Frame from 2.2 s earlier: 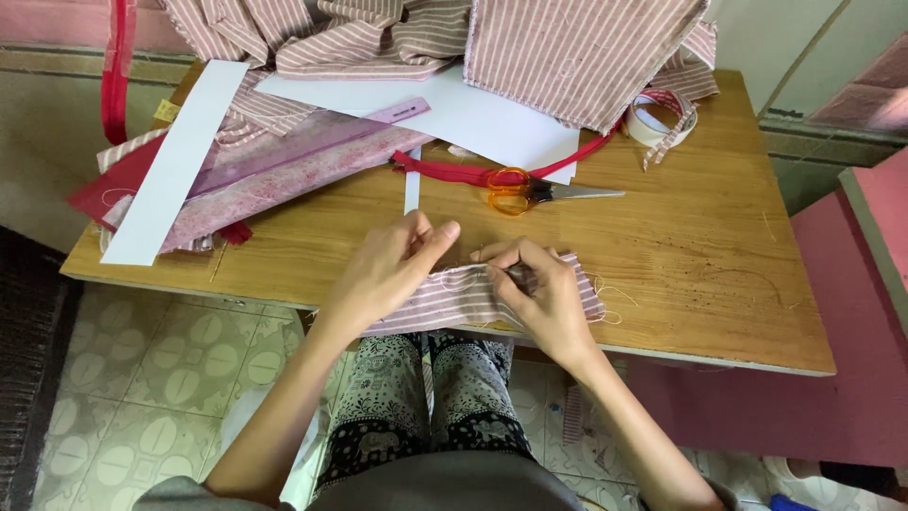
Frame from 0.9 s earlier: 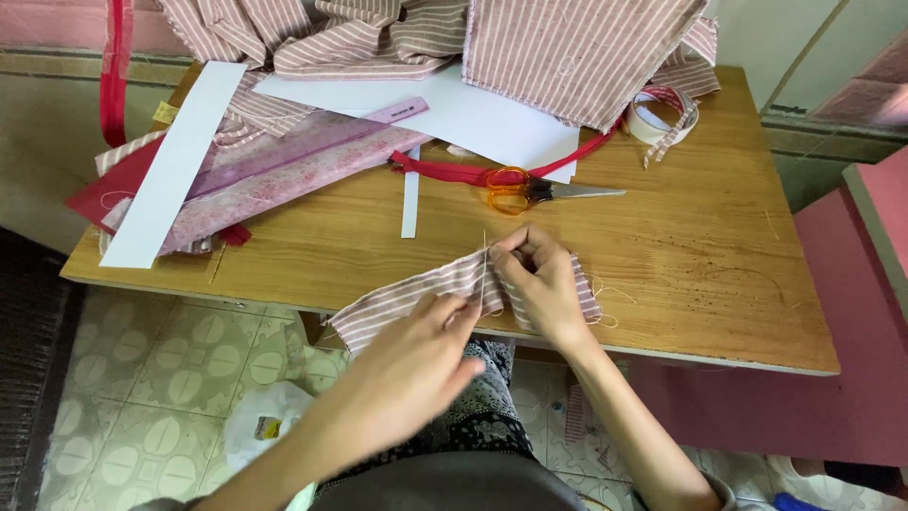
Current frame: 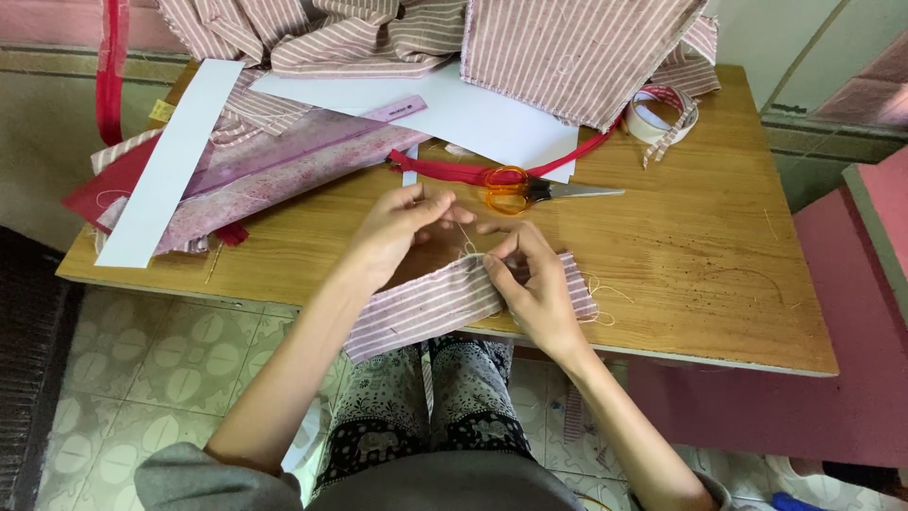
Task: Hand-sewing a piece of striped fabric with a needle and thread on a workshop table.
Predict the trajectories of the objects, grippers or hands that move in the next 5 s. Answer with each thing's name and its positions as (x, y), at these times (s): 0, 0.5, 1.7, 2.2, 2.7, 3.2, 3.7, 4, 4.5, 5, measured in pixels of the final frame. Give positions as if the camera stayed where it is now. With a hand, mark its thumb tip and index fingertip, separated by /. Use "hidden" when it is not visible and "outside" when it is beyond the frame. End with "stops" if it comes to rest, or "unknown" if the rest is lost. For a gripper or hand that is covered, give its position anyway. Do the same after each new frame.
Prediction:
pink striped fabric strip: (464, 295) (460, 296) (463, 298) (481, 289) (494, 277) (480, 295) (483, 302) (479, 301) (475, 300) (484, 325)
sewing needle with white thread: (455, 207) (436, 124) (400, 89) (460, 270) (429, 282) (432, 315) (462, 323) (447, 321) (441, 312) (449, 300)
left hand: (454, 196)/(461, 197) (428, 117)/(443, 126) (402, 97)/(414, 93) (457, 290)/(449, 276) (416, 283)/(427, 288) (408, 328)/(422, 324) (452, 318)/(468, 326) (439, 318)/(442, 338) (441, 309)/(438, 324) (443, 305)/(441, 305)
right hand: (486, 257)/(489, 262) (482, 261)/(484, 267) (493, 277)/(494, 281) (508, 262)/(512, 255) (539, 317)/(512, 308) (519, 333)/(514, 332) (538, 361)/(514, 348) (517, 362)/(507, 355) (505, 343)/(495, 344) (509, 315)/(506, 305)

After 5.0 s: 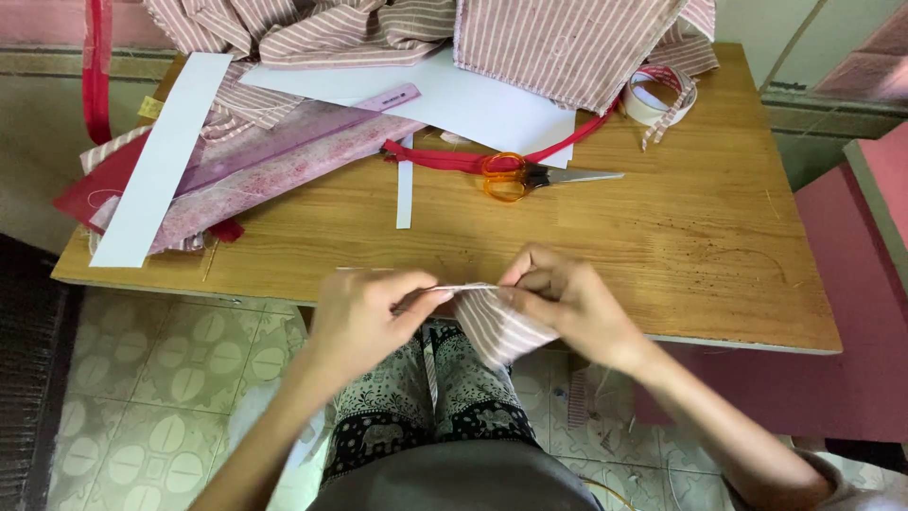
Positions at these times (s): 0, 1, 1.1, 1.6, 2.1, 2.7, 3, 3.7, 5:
pink striped fabric strip: (480, 312) (467, 291) (467, 292) (468, 290) (468, 294) (464, 289) (465, 287) (467, 286) (481, 282)
sewing needle with white thread: (443, 288) (418, 210) (449, 245) (468, 255) (466, 259) (459, 251) (470, 251) (453, 224) (485, 228)
left hand: (437, 293)/(436, 294) (402, 214)/(430, 203) (432, 254)/(458, 240) (458, 272)/(461, 271) (462, 270)/(467, 272) (453, 237)/(457, 246) (458, 252)/(460, 259) (444, 217)/(433, 227) (480, 228)/(485, 228)
right hand: (504, 301)/(501, 291) (486, 268)/(482, 260) (488, 266)/(485, 260) (487, 263)/(483, 256) (473, 274)/(470, 263) (486, 264)/(478, 252) (490, 262)/(484, 249) (483, 259)/(476, 254) (497, 239)/(493, 228)

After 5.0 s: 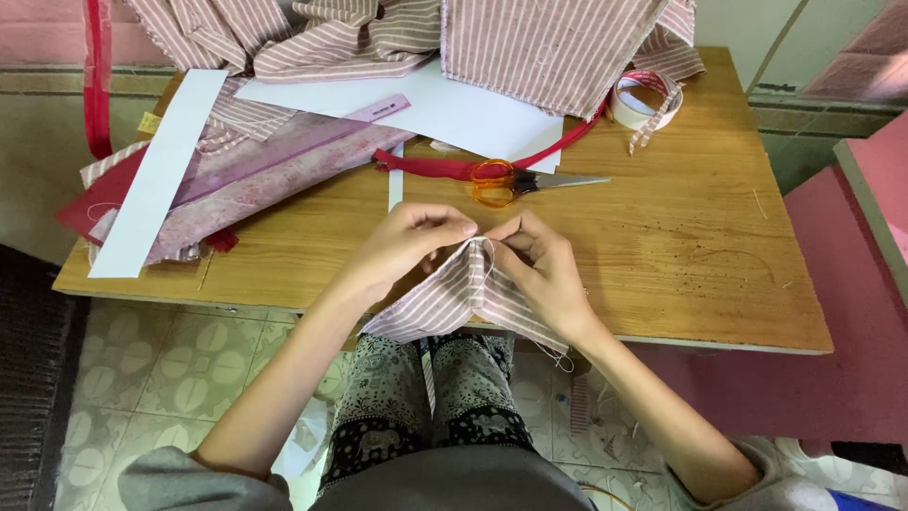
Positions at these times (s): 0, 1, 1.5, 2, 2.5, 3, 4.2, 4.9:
pink striped fabric strip: (472, 287) (473, 304) (466, 323) (476, 312) (474, 298) (456, 273) (454, 276) (461, 265)
sewing needle with white thread: (477, 234) (410, 153) (404, 109) (468, 249) (405, 271) (468, 242) (466, 230) (475, 241)
left hand: (472, 235)/(477, 234) (404, 153)/(414, 163) (396, 107)/(406, 117) (472, 262)/(463, 256) (404, 280)/(397, 294) (460, 250)/(460, 250) (456, 224)/(460, 214) (473, 251)/(477, 254)
right hand: (488, 245)/(484, 234) (482, 264)/(483, 262) (469, 282)/(470, 282) (485, 271)/(485, 271) (499, 264)/(495, 264) (486, 255)/(483, 247) (485, 256)/(477, 247) (497, 242)/(493, 234)

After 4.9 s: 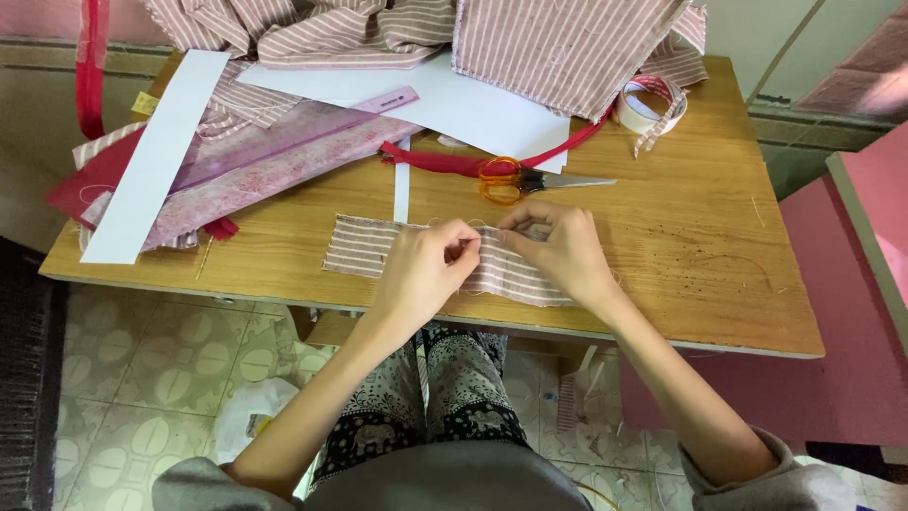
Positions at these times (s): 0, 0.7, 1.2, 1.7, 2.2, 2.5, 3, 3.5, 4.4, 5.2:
pink striped fabric strip: (465, 261) (466, 264) (465, 261) (461, 265) (453, 271) (452, 269) (456, 274) (457, 275) (443, 271) (445, 266)
sewing needle with white thread: (481, 237) (482, 234) (478, 230) (481, 233) (407, 135) (342, 59) (478, 232) (466, 248) (456, 241) (449, 237)
left hand: (479, 247)/(482, 251) (479, 247)/(483, 253) (470, 249)/(471, 231) (479, 236)/(485, 243) (408, 139)/(421, 149) (349, 83)/(365, 86) (475, 231)/(481, 225) (468, 263)/(463, 265) (460, 255)/(462, 254) (462, 252)/(467, 244)
right hand: (502, 239)/(498, 230) (497, 243)/(494, 232) (495, 241)/(490, 230) (498, 248)/(489, 248) (496, 254)/(498, 252) (496, 249)/(501, 251) (486, 257)/(488, 243) (538, 280)/(538, 263) (554, 259)/(554, 253) (536, 219)/(527, 202)

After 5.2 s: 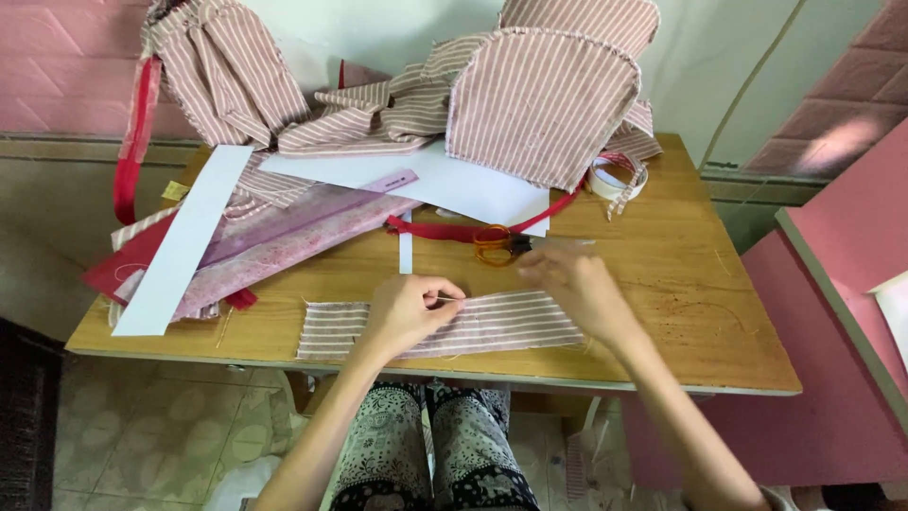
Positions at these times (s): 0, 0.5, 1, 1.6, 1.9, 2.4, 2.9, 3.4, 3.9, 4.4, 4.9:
sewing needle with white thread: (448, 298) (451, 297) (455, 296) (450, 299) (454, 309) (454, 311) (459, 299) (457, 300) (435, 240) (440, 269) (449, 322)
left hand: (461, 311)/(464, 303) (461, 310)/(461, 304) (460, 308)/(458, 303) (438, 305)/(443, 299) (446, 321)/(451, 320) (443, 318)/(449, 317) (453, 303)/(456, 304) (450, 275)/(445, 286) (430, 239)/(432, 268) (434, 270)/(442, 279) (449, 329)/(446, 340)
right hand: (525, 278)/(516, 263) (466, 301)/(465, 298) (465, 304)/(466, 300) (468, 311)/(468, 302) (469, 311)/(469, 301) (467, 310)/(470, 300) (466, 309)/(471, 301) (467, 301)/(471, 301) stops

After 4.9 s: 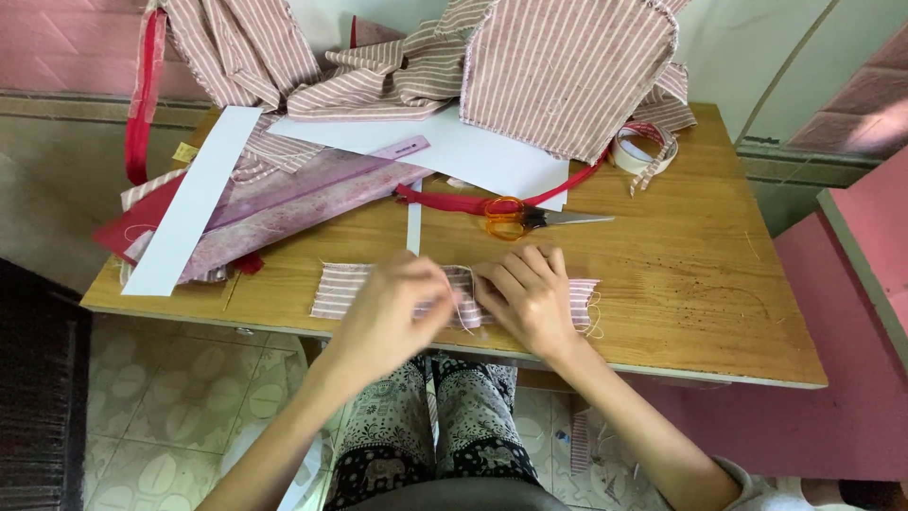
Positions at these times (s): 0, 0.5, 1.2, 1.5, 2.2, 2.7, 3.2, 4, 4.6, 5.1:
sewing needle with white thread: (454, 295) (464, 274) (402, 137) (427, 177) (463, 274) (462, 273) (467, 271) (468, 263) (446, 227) (327, 154)
left hand: (453, 303)/(450, 314) (458, 271)/(464, 272) (394, 131)/(402, 141) (422, 182)/(430, 176) (459, 286)/(460, 283) (457, 285)/(458, 288) (460, 279)/(462, 275) (459, 276)/(456, 264) (438, 222)/(449, 229) (318, 153)/(333, 159)
right hand: (479, 270)/(480, 276) (473, 277)/(476, 277) (463, 284)/(476, 286) (472, 281)/(476, 279) (479, 277)/(482, 276) (477, 277)/(484, 276) (475, 279)/(477, 277) (474, 274)/(477, 274) (473, 274)/(475, 275) (481, 277)/(485, 279)

